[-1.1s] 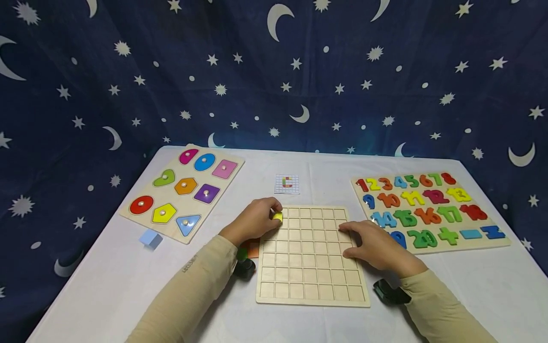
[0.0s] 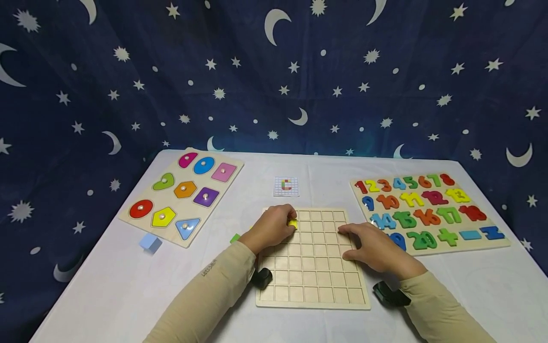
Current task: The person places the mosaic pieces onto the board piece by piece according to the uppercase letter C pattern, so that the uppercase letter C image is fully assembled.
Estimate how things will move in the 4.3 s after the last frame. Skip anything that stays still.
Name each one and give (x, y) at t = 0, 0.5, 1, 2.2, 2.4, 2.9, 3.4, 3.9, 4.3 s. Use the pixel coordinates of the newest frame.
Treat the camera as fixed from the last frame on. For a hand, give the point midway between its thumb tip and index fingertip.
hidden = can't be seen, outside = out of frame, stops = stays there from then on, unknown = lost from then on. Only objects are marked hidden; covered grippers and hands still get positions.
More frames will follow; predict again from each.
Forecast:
left hand: (295, 224) (296, 225) (294, 226) (256, 219) (253, 222) (255, 236) stops

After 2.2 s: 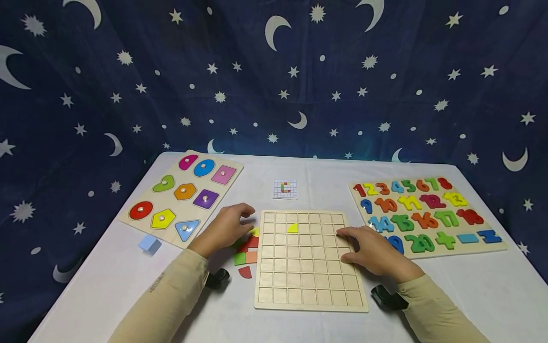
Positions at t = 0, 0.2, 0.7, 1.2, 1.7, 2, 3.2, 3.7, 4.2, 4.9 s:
red square mosaic piece: (253, 242) (253, 242) (253, 242) (254, 242) (253, 241) (252, 239) (273, 233) (285, 231) (297, 229) (305, 228)
left hand: (256, 221) (252, 224) (254, 238) (255, 243) (256, 244) (254, 241) (274, 235) (286, 232) (298, 229) (306, 228)

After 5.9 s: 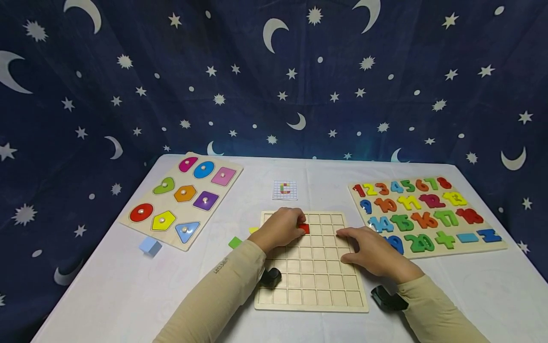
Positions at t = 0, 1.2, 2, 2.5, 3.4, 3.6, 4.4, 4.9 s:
left hand: (306, 229) (294, 224) (270, 231) (258, 233) stops

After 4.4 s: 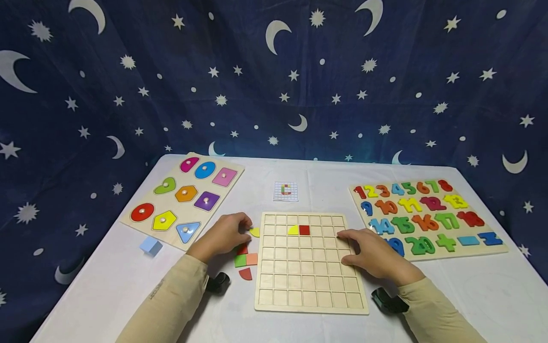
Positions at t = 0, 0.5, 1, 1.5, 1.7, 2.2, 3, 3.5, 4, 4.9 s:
yellow quarter-circle mosaic piece: (254, 232) (255, 231) (254, 230) (255, 229) (254, 229) (253, 229) (274, 228) (293, 227) (307, 228) (316, 230)
left hand: (253, 235) (255, 233) (254, 232) (257, 231) (256, 230) (252, 231) (272, 226) (292, 226) (307, 226) (316, 229)

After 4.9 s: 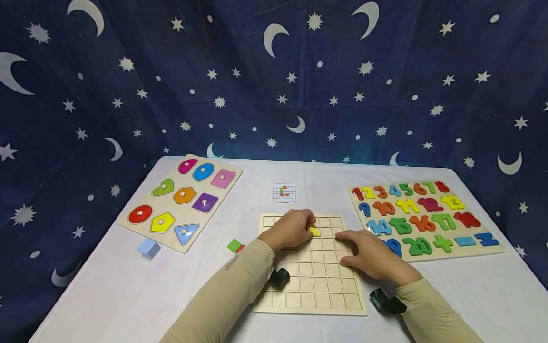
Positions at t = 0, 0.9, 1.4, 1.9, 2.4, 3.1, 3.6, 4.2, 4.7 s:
left hand: (315, 230) (312, 230) (289, 222) (261, 223) (245, 227) (230, 232) (233, 243) (232, 246) (229, 247)

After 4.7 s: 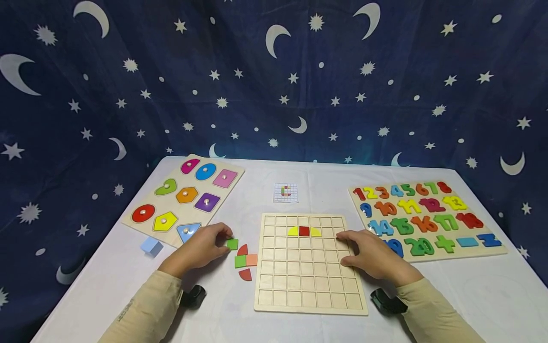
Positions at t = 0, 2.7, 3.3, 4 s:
green square mosaic piece: (232, 244) (288, 240) (291, 242) (293, 242)
left hand: (231, 246) (287, 239) (290, 242) (293, 241)

